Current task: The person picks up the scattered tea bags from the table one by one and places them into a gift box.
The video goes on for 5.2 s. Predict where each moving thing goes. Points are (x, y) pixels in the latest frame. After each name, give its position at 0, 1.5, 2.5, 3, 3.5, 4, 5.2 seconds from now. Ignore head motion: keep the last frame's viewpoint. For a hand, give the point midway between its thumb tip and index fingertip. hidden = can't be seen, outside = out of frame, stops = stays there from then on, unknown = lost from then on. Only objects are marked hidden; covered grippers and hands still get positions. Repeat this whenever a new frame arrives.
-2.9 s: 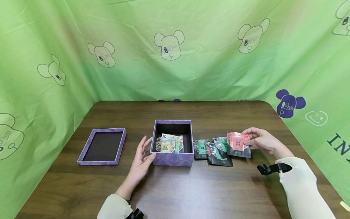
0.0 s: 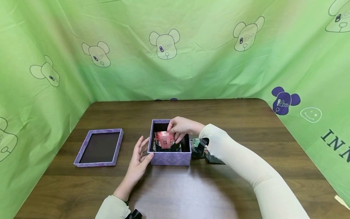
right hand: (178, 133) (209, 125) (233, 133) (232, 137) (231, 140) (234, 140) (235, 130)

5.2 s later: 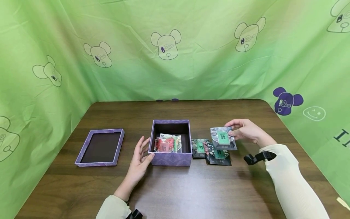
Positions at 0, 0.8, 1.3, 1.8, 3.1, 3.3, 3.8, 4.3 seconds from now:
gray tea bag with green label: (223, 138) (204, 130) (184, 130) (171, 133) (164, 145) stops
right hand: (236, 131) (217, 123) (200, 123) (187, 125) (184, 129) (188, 126) (209, 127) (222, 135)

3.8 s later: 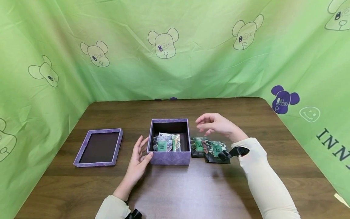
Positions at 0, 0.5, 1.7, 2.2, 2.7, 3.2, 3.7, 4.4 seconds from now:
white floral tea bag with green label: (217, 151) (217, 151) (217, 151) (219, 148) (219, 150) (218, 145) (214, 140) (199, 128)
right hand: (206, 126) (220, 134) (226, 148) (227, 146) (231, 142) (230, 139) (227, 132) (211, 120)

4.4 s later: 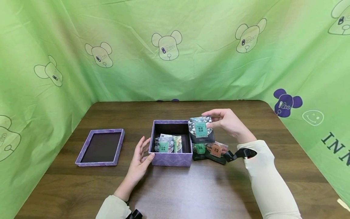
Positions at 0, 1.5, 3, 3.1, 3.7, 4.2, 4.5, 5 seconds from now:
white floral tea bag with green label: (201, 130) (167, 146) stops
right hand: (213, 122) (181, 136) (222, 136) (225, 137) (228, 144) (226, 149) (226, 147) (229, 142)

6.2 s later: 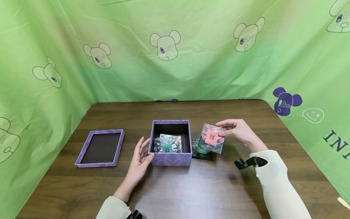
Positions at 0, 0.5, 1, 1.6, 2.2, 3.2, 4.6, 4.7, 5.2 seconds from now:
tea bag with pink label: (212, 138) (205, 128) (189, 124) (169, 133) (166, 145) stops
right hand: (226, 130) (221, 120) (205, 115) (183, 124) (179, 133) (202, 122) (212, 145) (212, 146) (215, 144)

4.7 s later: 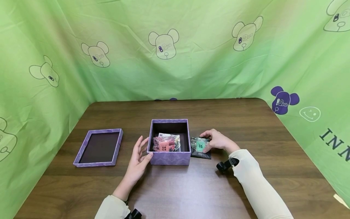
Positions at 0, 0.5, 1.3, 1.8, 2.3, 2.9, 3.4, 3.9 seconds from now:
dark tea bag with green label: (201, 147) (203, 146) (204, 146) (204, 143) (205, 133) (194, 121) (170, 126) (164, 138)
right hand: (211, 145) (214, 143) (216, 141) (217, 137) (219, 127) (207, 115) (184, 118) (178, 130)

